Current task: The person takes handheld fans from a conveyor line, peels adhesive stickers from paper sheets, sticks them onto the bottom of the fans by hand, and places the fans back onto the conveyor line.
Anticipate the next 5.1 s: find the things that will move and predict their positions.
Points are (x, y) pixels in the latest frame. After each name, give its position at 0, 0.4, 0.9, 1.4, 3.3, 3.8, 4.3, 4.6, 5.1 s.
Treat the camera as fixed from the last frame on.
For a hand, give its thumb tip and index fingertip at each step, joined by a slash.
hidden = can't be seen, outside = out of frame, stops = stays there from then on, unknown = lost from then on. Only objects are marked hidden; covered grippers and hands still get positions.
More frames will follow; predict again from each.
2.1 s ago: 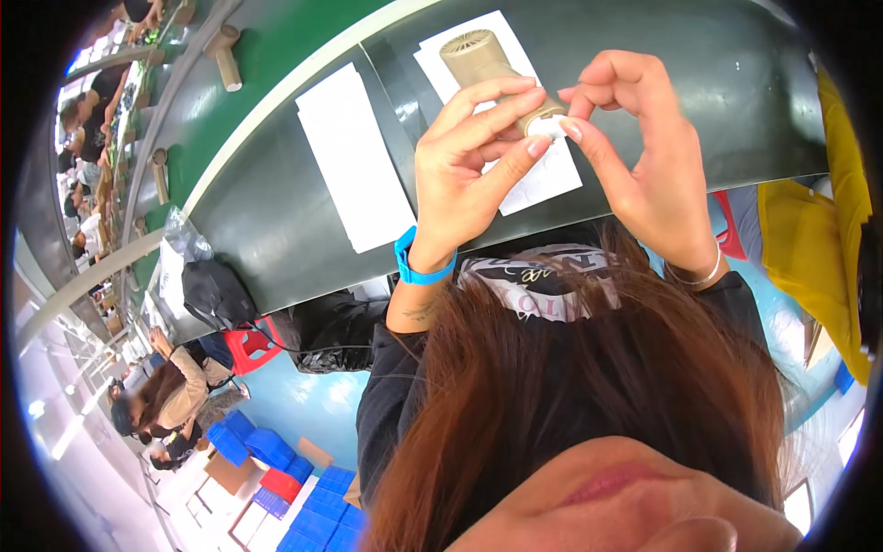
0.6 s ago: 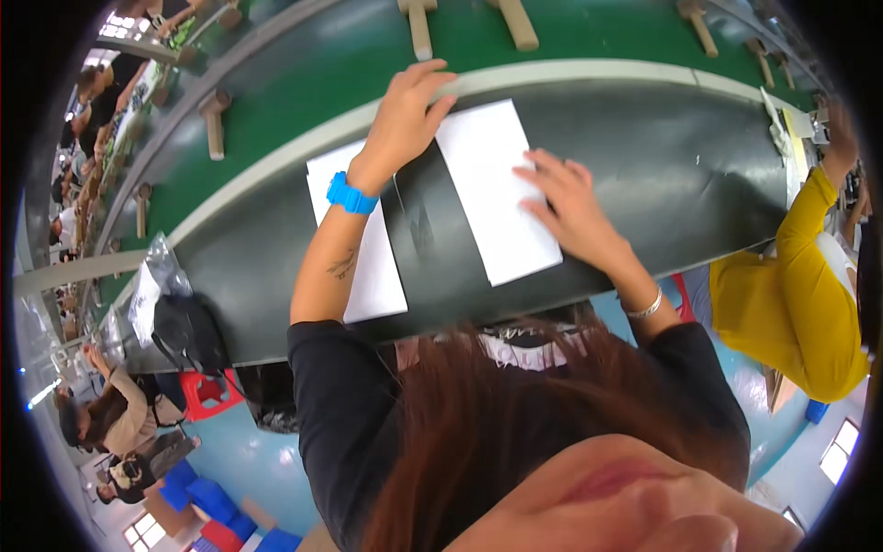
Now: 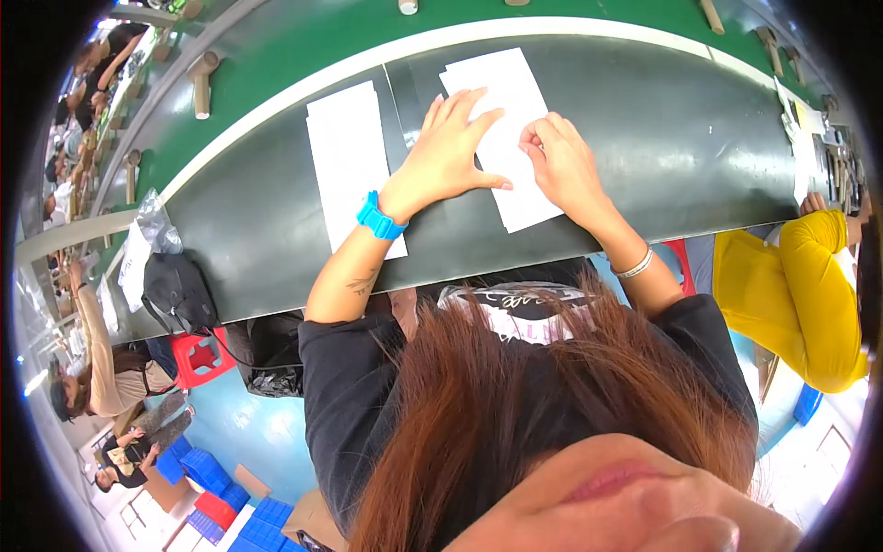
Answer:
beige handheld fan: outside outside outside (519, 78) (642, 113) (666, 97) (665, 89) (655, 96) (510, 50)
small white sticker: hidden (554, 123) (552, 112) (572, 114) (607, 156) (617, 148) (624, 140) (623, 146) (550, 144)
left hand: (504, 183)/(505, 111) (509, 156)/(502, 97) outside (505, 124)/(493, 85) (548, 183)/(549, 141) (548, 181)/(548, 142) (554, 173)/(551, 142) (554, 175)/(551, 144) (539, 178)/(539, 154)
right hand: (527, 142)/(529, 135) (557, 136)/(561, 132) (559, 144)/(561, 128) (580, 123)/(582, 116) (590, 165)/(612, 139) (589, 163)/(610, 133) (589, 159)/(606, 115) (592, 160)/(608, 114) (519, 116)/(487, 112)

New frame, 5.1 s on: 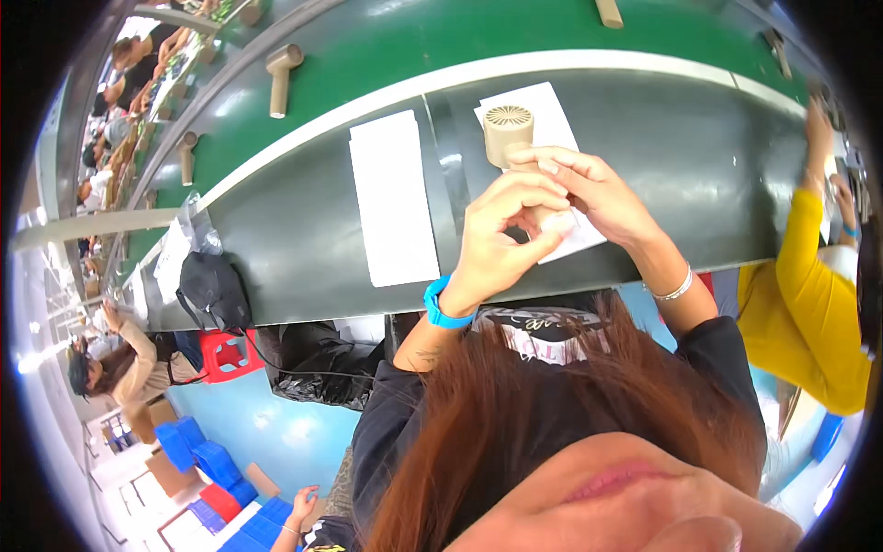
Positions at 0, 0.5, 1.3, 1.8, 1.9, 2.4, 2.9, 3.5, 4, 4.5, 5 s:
beige handheld fan: (513, 146) (531, 16) (485, 13) (426, 15) stops
beige handheld fan: (608, 11) (608, 11) (608, 11) (608, 11) (608, 11) outside (517, 156) (532, 160) (536, 152) (536, 148) (535, 143)
small white sticker: (556, 221) hidden hidden (432, 35) stops
small white sticker: hidden hidden hidden (567, 113) (559, 39) (571, 53) (590, 77) (575, 200) (566, 197) stops
left hand: (560, 226)/(560, 203) (520, 179)/(502, 121) (542, 225)/(517, 141) (540, 226)/(519, 149) (541, 228)/(521, 149) (545, 227)/(519, 143) (548, 191)/(537, 140) (545, 206)/(552, 163) (556, 215)/(557, 159) unknown
right hand: (545, 162)/(515, 155) (516, 0)/outside (541, 186)/(541, 176) (565, 117)/(564, 115) (573, 42)/(570, 38) outside (550, 190)/(595, 102) (600, 202)/(617, 161) (592, 193)/(615, 148) (593, 189)/(615, 144) (592, 185)/(612, 142)

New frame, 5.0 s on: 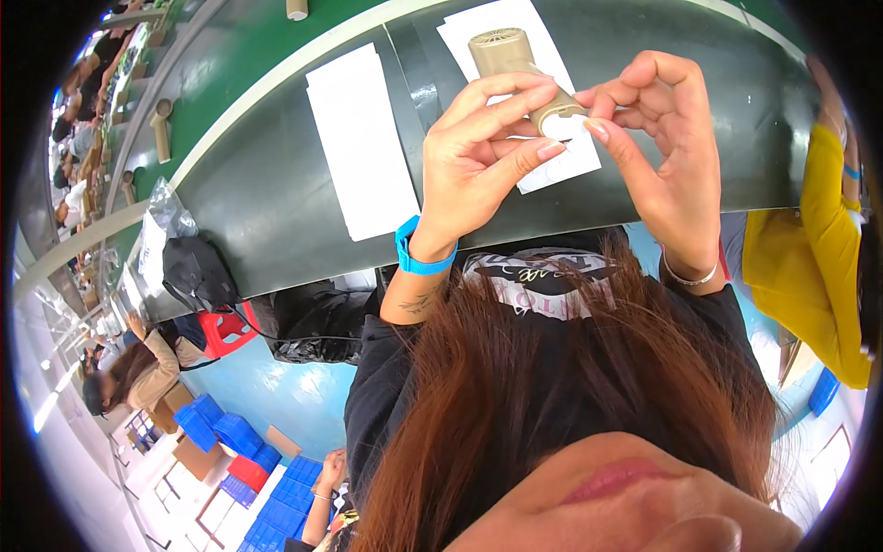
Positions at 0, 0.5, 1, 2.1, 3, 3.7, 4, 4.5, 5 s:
beige handheld fan: (517, 72) (527, 69) (540, 67) (427, 64) hidden outside stops
small white sticker: (560, 127) (563, 124) (565, 124) (495, 112) hidden outside stops
small white sticker: hidden hidden hidden hidden hidden (585, 89) (600, 121) (700, 102) (658, 113)
left hand: (552, 145)/(551, 88) (551, 144)/(552, 90) (552, 140)/(551, 91) (541, 123)/(512, 80) (530, 142)/(506, 62) (552, 155)/(537, 69) (556, 165)/(544, 76) (562, 170)/(541, 109) unknown
right hand: (594, 122)/(618, 71) (593, 122)/(619, 70) (590, 123)/(620, 72) (531, 94)/(482, 58) (563, 98)/(556, 85) (589, 90)/(590, 85) (619, 112)/(621, 111) (714, 111)/(714, 97) (669, 118)/(669, 107)

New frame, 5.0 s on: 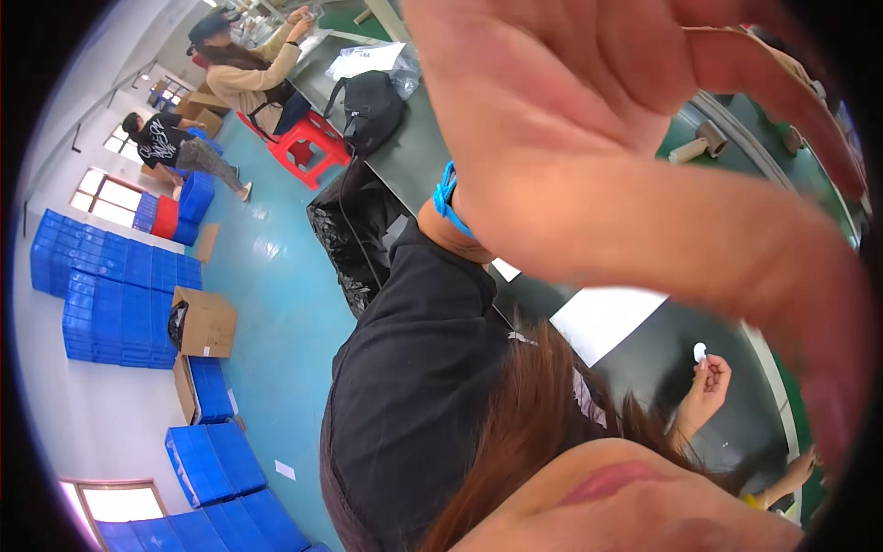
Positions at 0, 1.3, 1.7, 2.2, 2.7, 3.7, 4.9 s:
beige handheld fan: (814, 297) (814, 297) (814, 297) (814, 297) (814, 297) (680, 329) (619, 300)
small white sticker: (700, 352) (731, 318) (737, 333) (749, 341) (775, 230) (726, 240) (656, 283)
right hand: (703, 360)/(709, 354) (731, 332)/(734, 329) (739, 343)/(741, 340) (750, 351)/(765, 345) (751, 252)/(774, 240) (686, 279)/(713, 251) (667, 294)/(702, 281)

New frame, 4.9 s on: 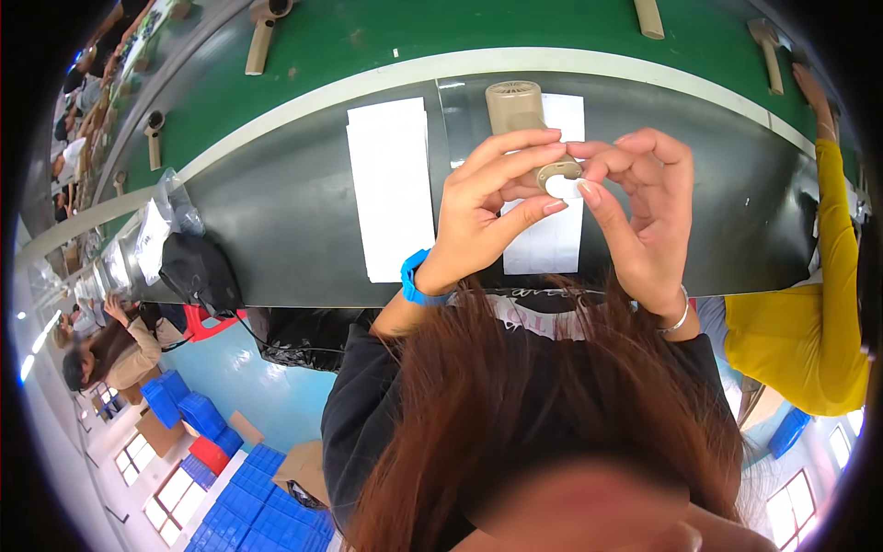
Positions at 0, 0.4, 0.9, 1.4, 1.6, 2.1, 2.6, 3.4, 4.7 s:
beige handheld fan: (526, 127) (528, 121) (530, 121) (539, 120) (546, 120) (554, 123) (514, 125) (552, 68) (547, 5)
beige handheld fan: (648, 17) (648, 17) (648, 17) (648, 17) (648, 17) (648, 17) (648, 17) (648, 17) (393, 123)
small white sticker: (561, 188) (559, 182) (561, 183) (563, 183) (565, 183) (578, 183) (543, 174) (549, 157) (525, 3)
left hand: (549, 203)/(558, 148) (552, 202)/(561, 146) (554, 199)/(563, 144) (554, 194)/(567, 150) (555, 192)/(569, 151) (565, 193)/(576, 156) (535, 181)/(548, 148) (537, 167)/(535, 139) (367, 28)/(372, 22)
right hand: (585, 187)/(618, 136) (585, 181)/(615, 137) (586, 180)/(618, 139) (587, 182)/(619, 141) (588, 182)/(622, 142) (609, 186)/(642, 145) (608, 160)/(616, 111) (560, 115)/(532, 90) (580, 182)/(574, 158)

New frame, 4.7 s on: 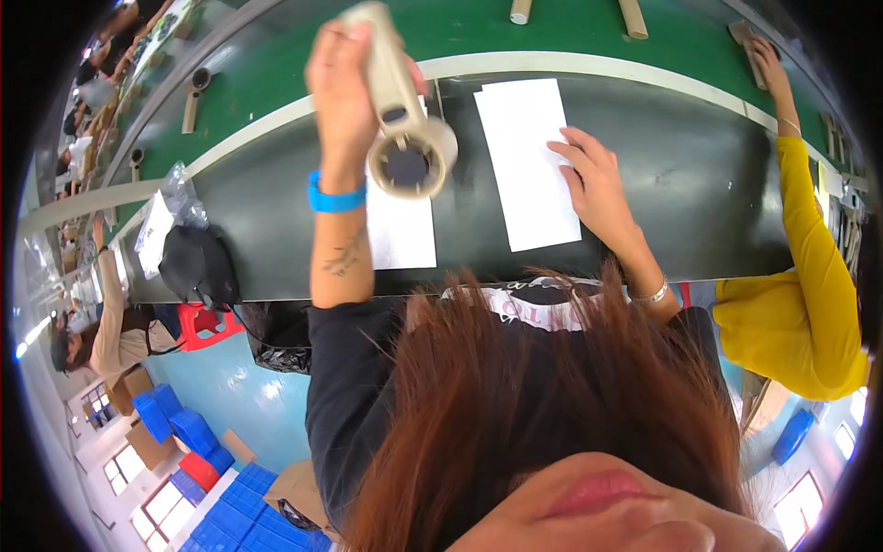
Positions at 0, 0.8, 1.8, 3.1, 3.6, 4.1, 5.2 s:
beige handheld fan: (395, 110) (521, 189) (530, 128) (537, 127) (541, 126) (546, 128) (517, 5)
small white sticker: hidden hidden (565, 167) (565, 169) (565, 169) (571, 171) (517, 53)
left hand: (376, 30)/(380, 27) (528, 131)/(532, 137) (529, 172)/(548, 135) (553, 186)/(561, 139) (556, 189)/(562, 140) (564, 187)/(569, 146) (463, 49)/(457, 19)
right hand: (562, 170)/(555, 147) (562, 183)/(564, 180) (588, 167)/(608, 127) (588, 168)/(608, 140) (592, 167)/(609, 136) (596, 171)/(620, 134) (533, 29)/(506, 11)

